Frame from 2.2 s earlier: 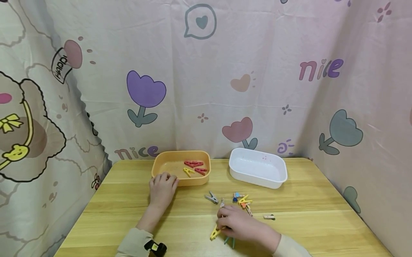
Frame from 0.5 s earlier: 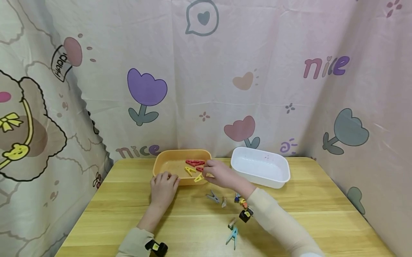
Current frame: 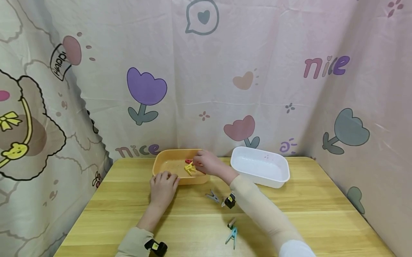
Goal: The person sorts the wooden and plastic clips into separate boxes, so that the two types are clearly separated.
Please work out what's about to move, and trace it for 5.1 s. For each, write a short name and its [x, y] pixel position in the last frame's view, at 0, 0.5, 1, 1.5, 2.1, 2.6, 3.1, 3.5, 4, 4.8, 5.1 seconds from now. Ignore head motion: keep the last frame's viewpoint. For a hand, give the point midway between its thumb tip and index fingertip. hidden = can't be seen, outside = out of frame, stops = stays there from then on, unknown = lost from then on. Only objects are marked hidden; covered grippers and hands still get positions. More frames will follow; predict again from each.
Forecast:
yellow plastic clothespin: [190, 166] [183, 157] [181, 154] [179, 164] stops
right hand: [190, 168] [182, 159] [180, 157] [177, 156] [183, 157] [190, 161] [201, 167] [210, 177] [218, 195] [232, 224] [231, 234]

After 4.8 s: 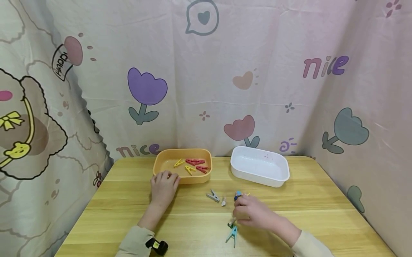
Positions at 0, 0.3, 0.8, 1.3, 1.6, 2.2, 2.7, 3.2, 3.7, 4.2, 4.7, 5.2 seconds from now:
teal plastic clothespin: [232, 234] [232, 234] [232, 234] [231, 231] [228, 223] [222, 201] [217, 188] [214, 174] [206, 167] [198, 160] [191, 157] [187, 157]
right hand: [232, 223] [231, 233] [231, 235] [229, 230] [227, 223] [221, 201] [218, 187] [214, 175] [206, 167] [198, 160] [190, 158] [186, 158]

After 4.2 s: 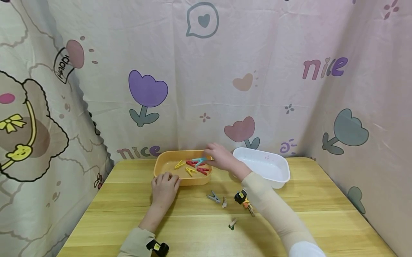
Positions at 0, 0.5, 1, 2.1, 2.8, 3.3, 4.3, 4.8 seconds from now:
teal plastic clothespin: [199, 161] [192, 158] [188, 159] [182, 164] [182, 171] stops
right hand: [199, 161] [191, 159] [187, 160] [183, 165] [180, 162] [184, 161] [200, 169] [208, 182]

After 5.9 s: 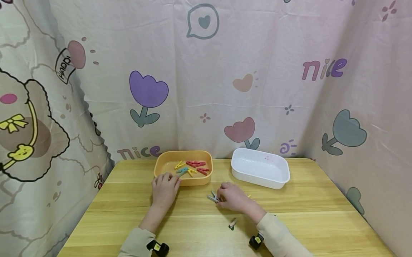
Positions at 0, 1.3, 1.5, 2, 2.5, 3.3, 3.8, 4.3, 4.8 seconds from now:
gray plastic clothespin: [214, 198] [214, 188] [212, 184] [205, 174] [194, 167] [183, 157] [175, 153] [174, 152] [172, 169]
right hand: [214, 205] [213, 193] [212, 190] [205, 180] [193, 172] [181, 161] [173, 158] [172, 156] [169, 156]

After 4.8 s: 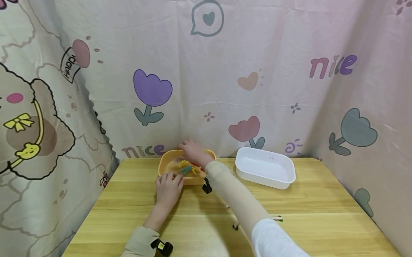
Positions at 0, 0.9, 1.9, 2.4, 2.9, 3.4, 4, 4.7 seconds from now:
right hand: [173, 155] [176, 155] [194, 156] [208, 160] [226, 170] [243, 185] [253, 200] [253, 201]

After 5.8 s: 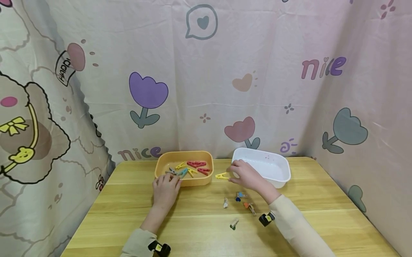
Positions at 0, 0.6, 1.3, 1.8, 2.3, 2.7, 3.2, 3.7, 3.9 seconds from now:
yellow plastic clothespin: [223, 176] [207, 164] [199, 158] hidden hidden hidden hidden hidden hidden
left hand: [175, 181] [175, 181] [175, 181] [176, 181] [175, 181] [176, 181] [176, 181] [178, 178] [182, 174]
right hand: [224, 178] [209, 165] [200, 160] [197, 157] [209, 157] [226, 159] [249, 167] [261, 177] [263, 179]

